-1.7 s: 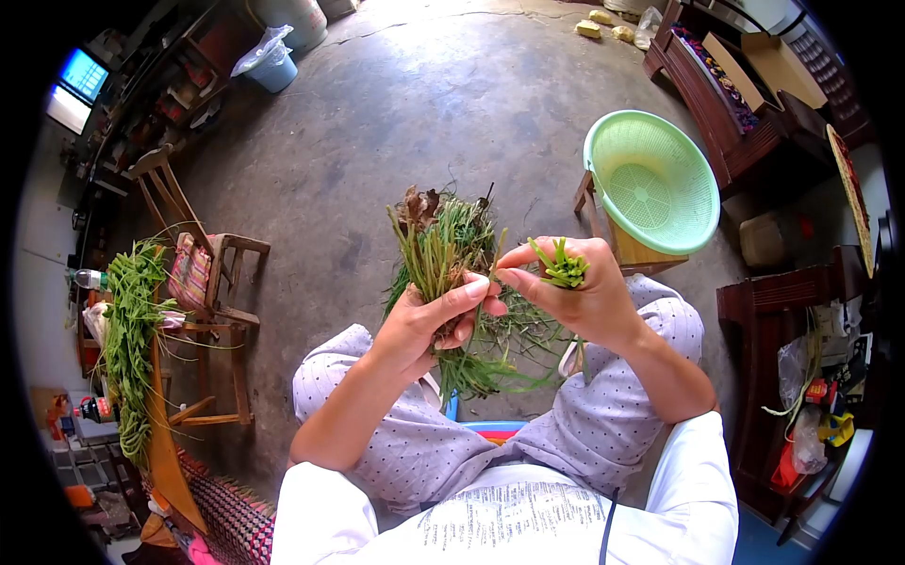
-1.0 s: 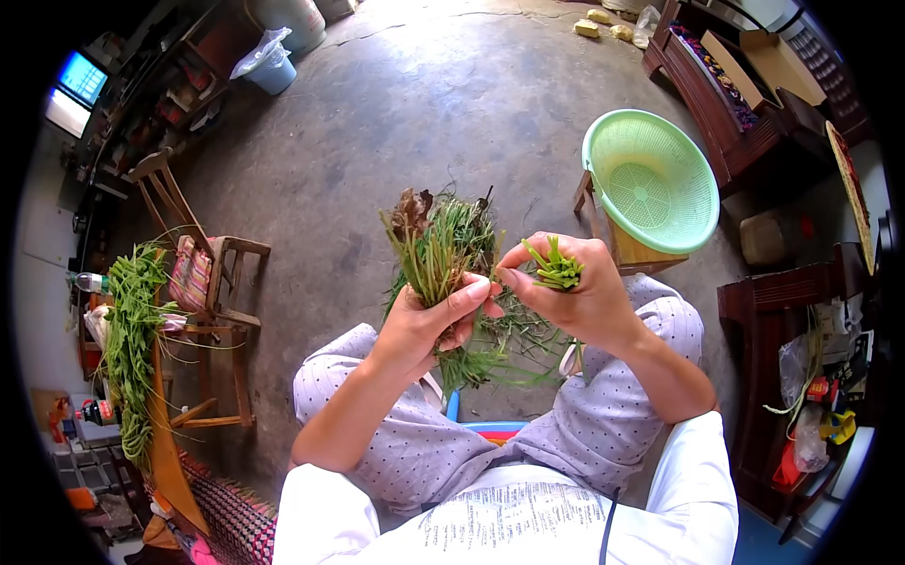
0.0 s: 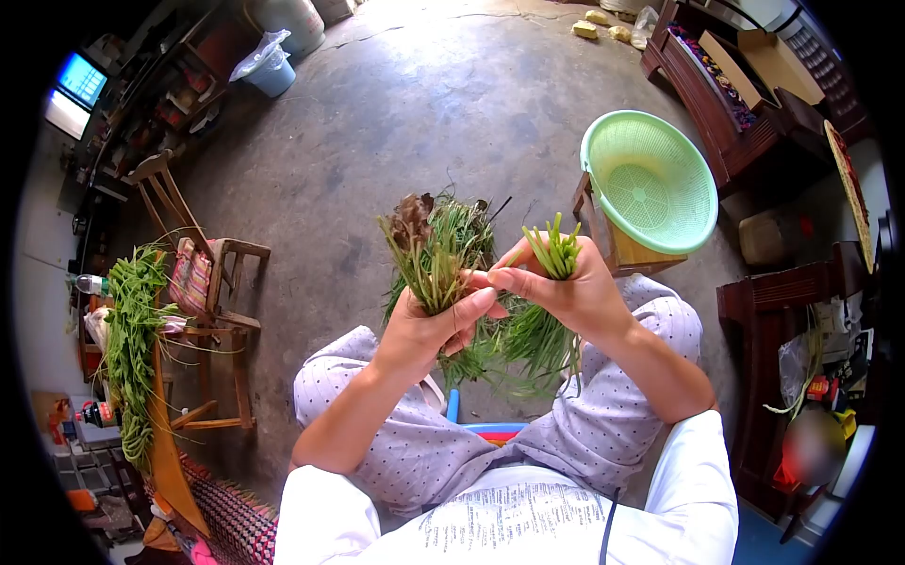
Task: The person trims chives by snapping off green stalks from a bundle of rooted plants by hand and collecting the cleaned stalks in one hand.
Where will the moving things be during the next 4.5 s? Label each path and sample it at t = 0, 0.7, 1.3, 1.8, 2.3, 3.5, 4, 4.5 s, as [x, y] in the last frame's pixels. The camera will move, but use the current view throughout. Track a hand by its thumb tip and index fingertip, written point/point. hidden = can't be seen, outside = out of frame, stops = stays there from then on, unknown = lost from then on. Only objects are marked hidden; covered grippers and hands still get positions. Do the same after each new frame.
bunch of untrimmed chives with brown roots: [434, 282] [449, 284] [442, 283] [442, 284] [451, 290] [451, 265] [477, 264] [452, 274]
bunch of trimmed green chive stalks: [554, 278] [557, 275] [582, 263] [548, 279] [564, 263] [580, 247] [581, 249] [611, 229]
left hand: [480, 288]/[490, 286] [473, 291]/[492, 301] [466, 286]/[487, 294] [474, 283]/[494, 292] [481, 294]/[499, 295] [493, 262]/[499, 255] [521, 270]/[523, 265] [481, 251]/[485, 248]
right hand: [500, 277]/[496, 277] [506, 281]/[499, 279] [535, 245]/[533, 245] [495, 279]/[488, 276] [542, 201]/[522, 228] [616, 148]/[575, 163] [607, 152]/[567, 167] [671, 153]/[630, 156]

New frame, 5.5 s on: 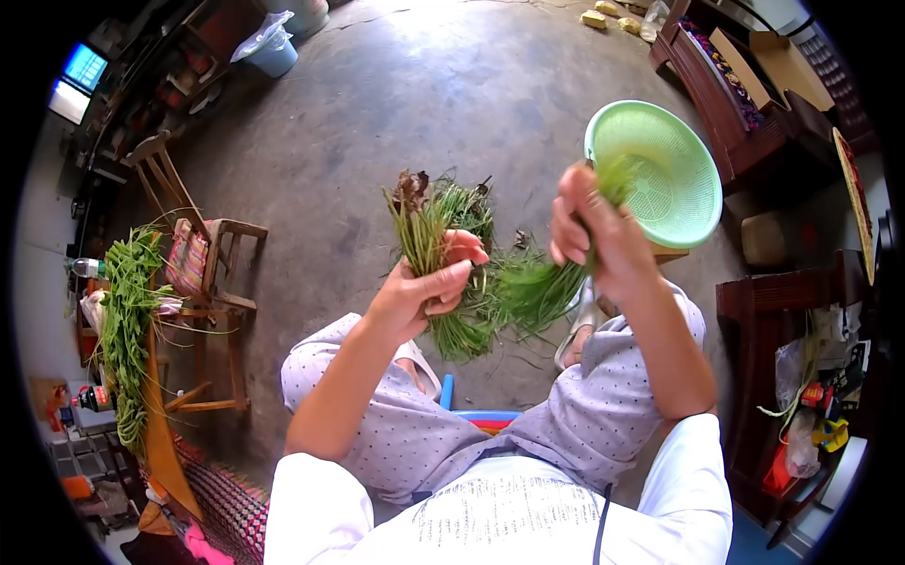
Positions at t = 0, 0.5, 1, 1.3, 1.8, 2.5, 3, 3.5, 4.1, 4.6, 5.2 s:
bunch of untrimmed chives with brown roots: [428, 257] [442, 259] [447, 257] [444, 258] [380, 278] [436, 255] [415, 257] [397, 253] [417, 257] [413, 256] [421, 260]
bunch of trimmed green chive stalks: [577, 243] [554, 247] [546, 250] [587, 228] [656, 218] [568, 251] [554, 247] [613, 230] [541, 258] [611, 241] [550, 267]
left hand: [461, 264]/[472, 240] [475, 277]/[486, 257] [471, 262]/[490, 251] [472, 268]/[484, 255] [392, 243]/[392, 249] [495, 269]/[464, 271] [478, 264]/[437, 280] [455, 260]/[421, 264] [480, 273]/[448, 284] [476, 273]/[446, 289] [481, 281]/[454, 270]
right hand: [578, 172]/[574, 210] [502, 233]/[501, 235] [494, 241]/[495, 240] [535, 196]/[532, 199] [659, 150]/[650, 145] [533, 203]/[535, 209] [505, 250]/[516, 248] [572, 205]/[565, 210] [497, 268]/[505, 265] [579, 188]/[575, 195] [499, 259]/[501, 260]

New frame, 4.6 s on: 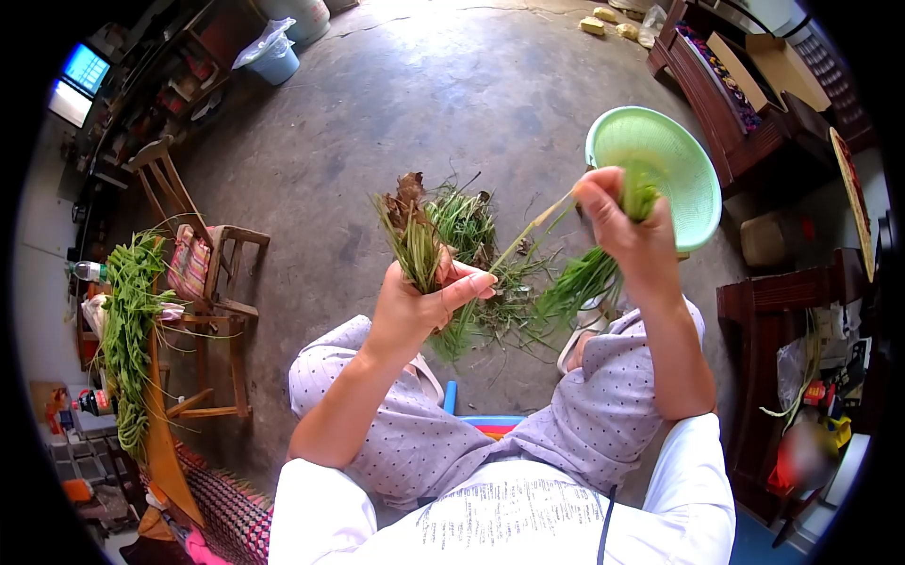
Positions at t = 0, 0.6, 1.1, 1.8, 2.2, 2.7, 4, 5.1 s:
bunch of untrimmed chives with brown roots: [420, 260] [428, 264] [430, 265] [429, 266] [435, 266] [451, 269] [440, 270] [431, 265]
bunch of trimmed green chive stalks: [614, 243] [555, 269] [564, 260] [607, 236] [563, 268] [540, 262] [574, 247] [551, 261]
left hand: [483, 276]/[453, 292] [487, 284]/[461, 273] [483, 282]/[453, 272] [483, 291]/[447, 283] [493, 295]/[463, 280] [506, 291]/[499, 281] [489, 277]/[488, 270] [483, 269]/[477, 269]
right hand: [582, 192]/[577, 199] [505, 262]/[506, 263] [518, 257]/[522, 253] [562, 218]/[559, 217] [516, 251]/[523, 263] [485, 261]/[488, 260] [518, 229]/[530, 237] [502, 261]/[507, 262]

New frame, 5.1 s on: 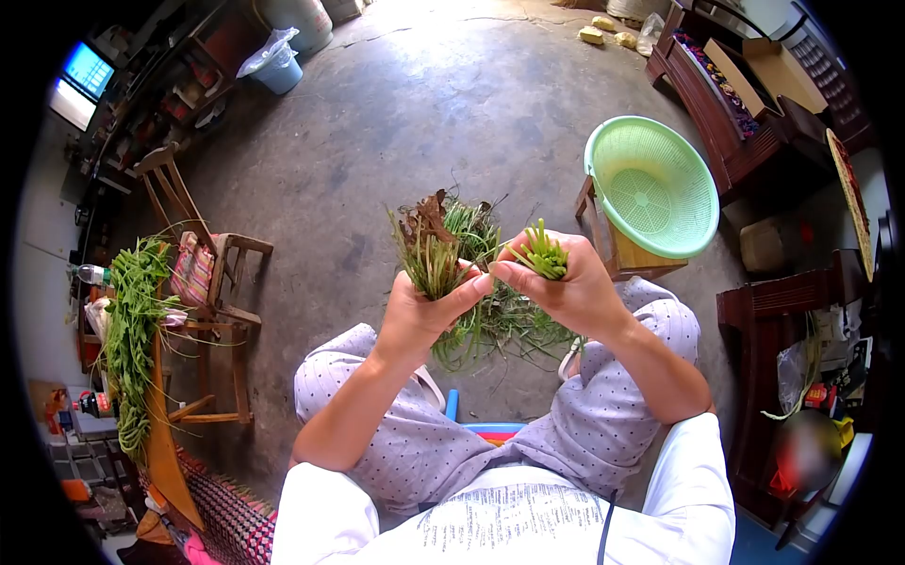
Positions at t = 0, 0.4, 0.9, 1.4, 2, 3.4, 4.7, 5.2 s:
bunch of untrimmed chives with brown roots: [433, 273] [431, 272] [443, 274] [439, 273] [438, 273] [434, 270] [458, 278] [372, 307]
bunch of trimmed green chive stalks: [547, 268] [595, 250] [556, 277] [559, 274] [567, 265] [561, 271] [555, 269] [608, 229]
left hand: [482, 276]/[476, 277] [477, 278]/[475, 275] [488, 283]/[489, 278] [479, 278]/[483, 278] [475, 283]/[484, 283] [479, 278]/[480, 278] [501, 294]/[498, 291] [338, 293]/[360, 305]
right hand: [500, 268]/[505, 269] [551, 214]/[555, 220] [505, 268]/[502, 270] [503, 266]/[498, 263] [523, 247]/[519, 241] [506, 275]/[502, 266] [495, 253]/[491, 248] [597, 162]/[592, 166]

